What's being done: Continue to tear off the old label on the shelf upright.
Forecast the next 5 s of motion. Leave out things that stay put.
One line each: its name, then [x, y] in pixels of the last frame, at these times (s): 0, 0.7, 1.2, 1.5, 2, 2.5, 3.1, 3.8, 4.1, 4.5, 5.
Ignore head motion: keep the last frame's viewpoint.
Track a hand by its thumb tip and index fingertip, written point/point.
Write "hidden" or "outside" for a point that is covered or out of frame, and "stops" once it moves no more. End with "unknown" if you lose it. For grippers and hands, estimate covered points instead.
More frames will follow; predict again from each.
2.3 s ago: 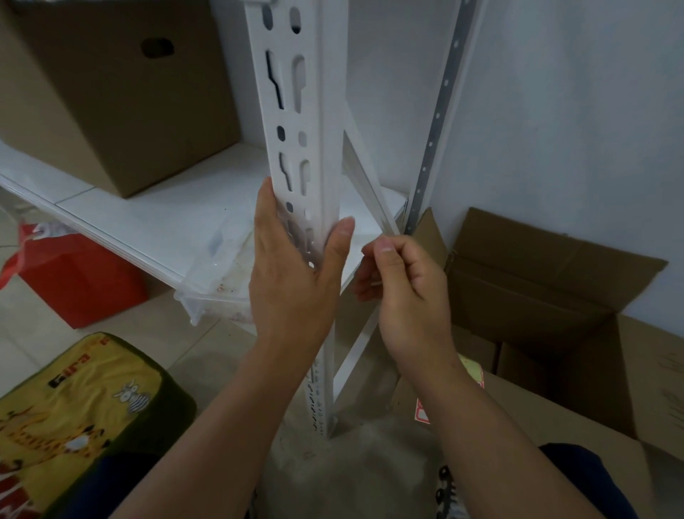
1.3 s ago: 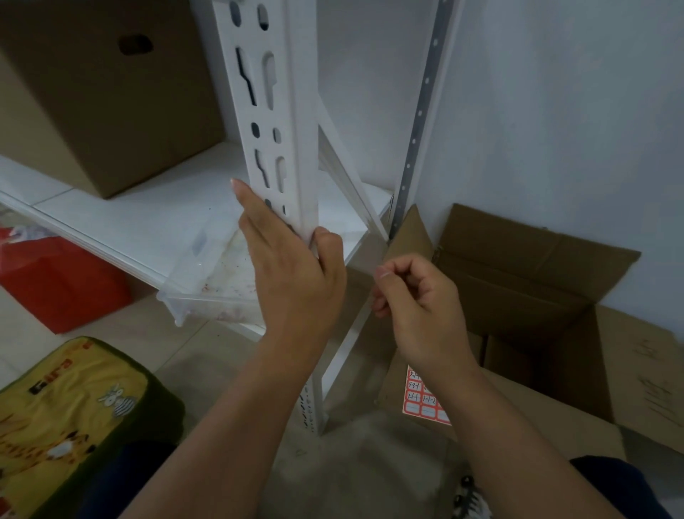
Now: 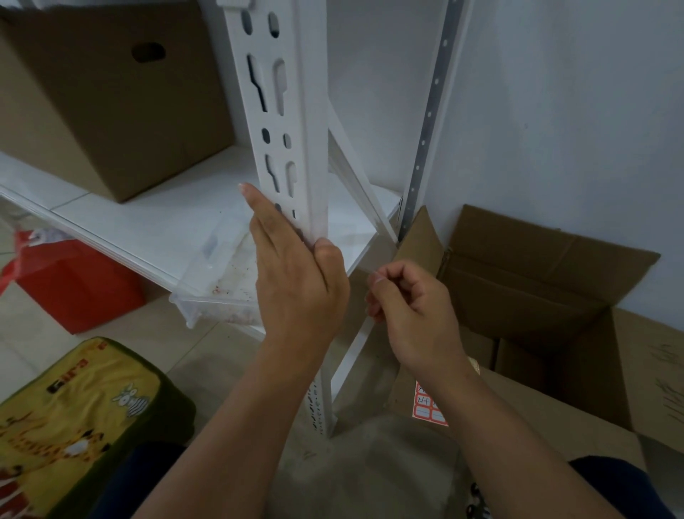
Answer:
left hand: [314, 232]/[244, 181] [312, 226]/[250, 176] [313, 238]/[251, 183] [316, 238]/[250, 184] [309, 247]/[246, 182] [311, 245]/[246, 182] [312, 251]/[249, 183] stops
right hand: [372, 275]/[366, 288] [359, 274]/[352, 287] [358, 273]/[350, 285] [359, 274]/[350, 285] [329, 250]/[321, 244] [328, 237]/[315, 229] [329, 236]/[313, 234] [332, 233]/[323, 241] [332, 235]/[323, 237] [334, 228]/[319, 234] [335, 230]/[319, 239]

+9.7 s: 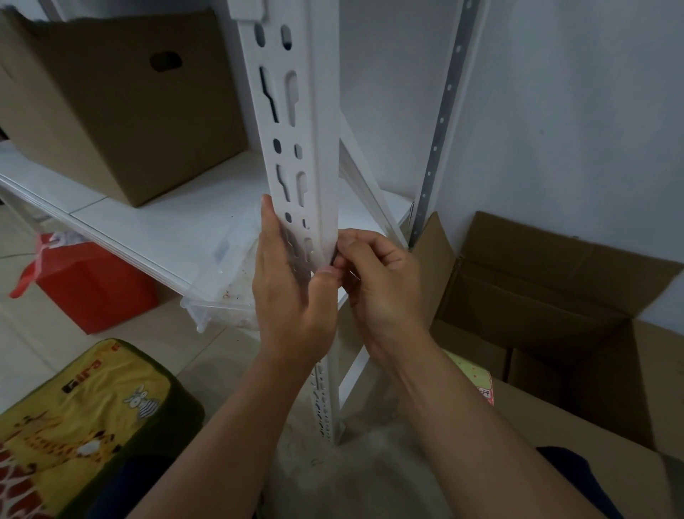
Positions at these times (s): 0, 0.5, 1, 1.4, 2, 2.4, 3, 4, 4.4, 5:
left hand: [326, 260]/[267, 193] [316, 262]/[280, 196] [318, 257]/[279, 192] [327, 266]/[265, 207] [367, 282]/[365, 249] [378, 280]/[377, 265] [343, 259]/[358, 277] [336, 261]/[343, 269] [283, 247]/[307, 263] [248, 277]/[250, 261]
right hand: [341, 240]/[328, 241] [342, 240]/[328, 236] [344, 231]/[334, 242] [351, 253]/[338, 269] [366, 269]/[339, 271] [375, 270]/[352, 275] [408, 250]/[356, 285] [411, 248]/[337, 270] [396, 254]/[320, 259] [405, 249]/[356, 271]

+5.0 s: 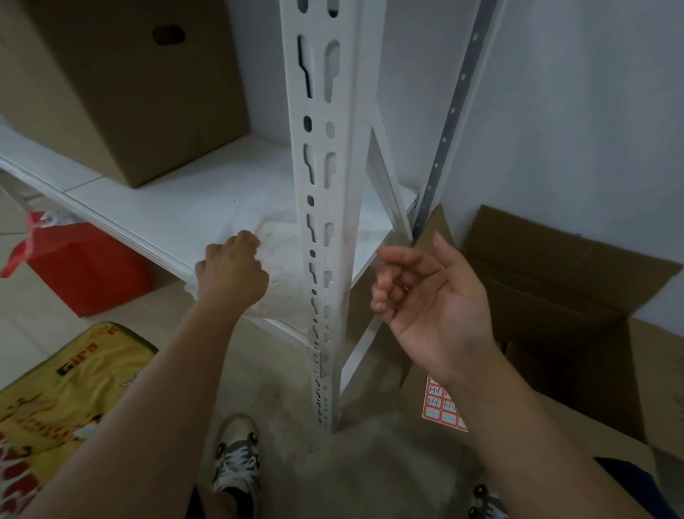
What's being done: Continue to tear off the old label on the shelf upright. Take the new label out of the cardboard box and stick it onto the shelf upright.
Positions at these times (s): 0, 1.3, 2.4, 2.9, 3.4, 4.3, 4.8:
yellow sheet of red-bordered labels: [445, 403] [498, 393] hidden [563, 285] [558, 271] [586, 274] [581, 280]
red-bordered label marked 6-3-2: hidden [461, 377] hidden [512, 280] [502, 246] [532, 255] [534, 260]
left hand: [256, 263]/[257, 247] [449, 365]/[439, 363] unknown
right hand: [427, 238]/[376, 259] [495, 306]/[485, 319] [503, 310]/[504, 314] [552, 280]/[568, 256] [565, 253]/[582, 226] [547, 272]/[538, 256] [542, 278]/[528, 257]

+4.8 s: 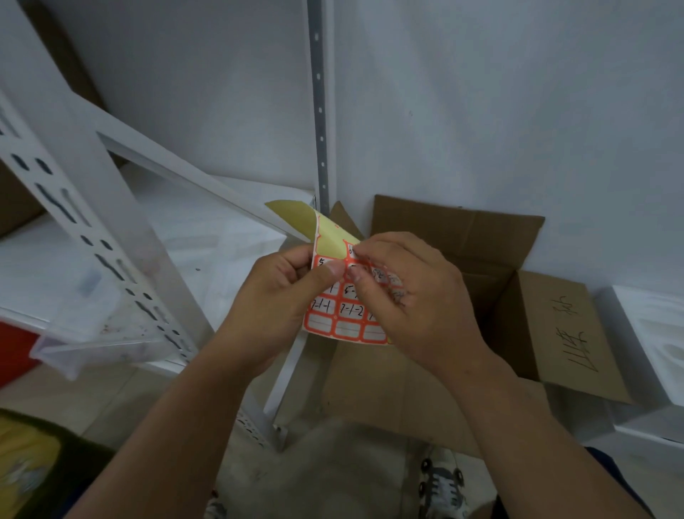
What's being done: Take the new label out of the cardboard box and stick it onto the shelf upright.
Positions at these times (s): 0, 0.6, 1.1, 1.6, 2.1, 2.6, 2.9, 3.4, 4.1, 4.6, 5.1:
yellow sheet of red-bordered labels: [338, 272] [334, 294] [340, 282] [344, 278] [337, 267] [337, 266] [333, 263] [357, 283] [387, 374] [366, 380] [366, 380]
red-bordered label marked 6-3-2: [352, 251] [356, 276] [358, 269] [359, 260] [359, 254] [376, 246] [365, 253] [399, 237] [405, 267] [398, 257] [343, 231]
left hand: [340, 262]/[350, 251] [346, 273]/[351, 282] [351, 272]/[355, 274] [357, 278]/[358, 262] [346, 250]/[352, 249] [342, 254]/[346, 248] [341, 254]/[346, 245] [345, 283]/[348, 264] [367, 358]/[372, 352] [379, 305]/[384, 321] [330, 233]/[349, 233]
right hand: [355, 268]/[355, 247] [359, 271]/[344, 273] [362, 265]/[350, 266] [366, 258]/[356, 253] [367, 258]/[362, 245] [384, 236]/[381, 241] [364, 263]/[367, 245] [410, 229]/[401, 235] [414, 259]/[409, 262] [406, 248]/[404, 258] [343, 249]/[352, 238]

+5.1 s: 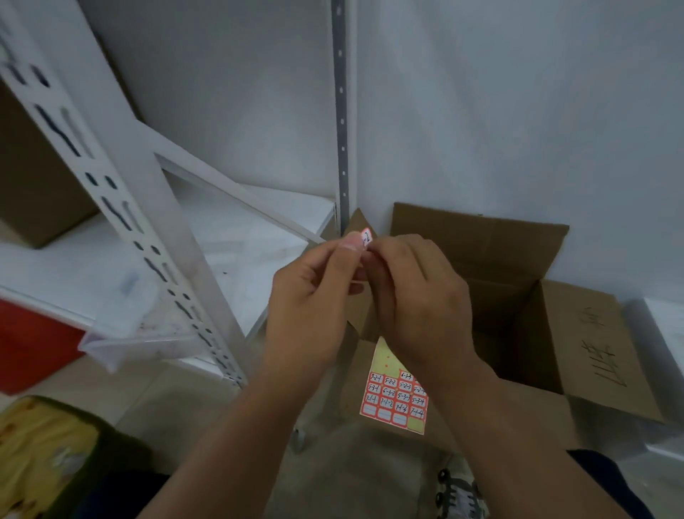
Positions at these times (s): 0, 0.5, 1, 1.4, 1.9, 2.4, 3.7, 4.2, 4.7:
red-bordered label marked 6-3-2: [364, 239] [290, 247] [255, 253] [253, 227] [227, 236] [202, 253] [192, 257] stops
left hand: [353, 241]/[370, 241] [282, 262]/[303, 246] [240, 263]/[266, 246] [164, 268]/[110, 243] [194, 260]/[119, 224] [176, 265]/[119, 225] [184, 257]/[125, 220] [195, 251]/[137, 228] [195, 246]/[141, 232]
right hand: [365, 256]/[373, 246] [307, 252]/[297, 246] [268, 255]/[261, 251] [258, 237]/[247, 240] [233, 240]/[221, 248] [213, 255]/[204, 263] [207, 259]/[199, 266] [208, 258]/[200, 266] [234, 257]/[222, 255]

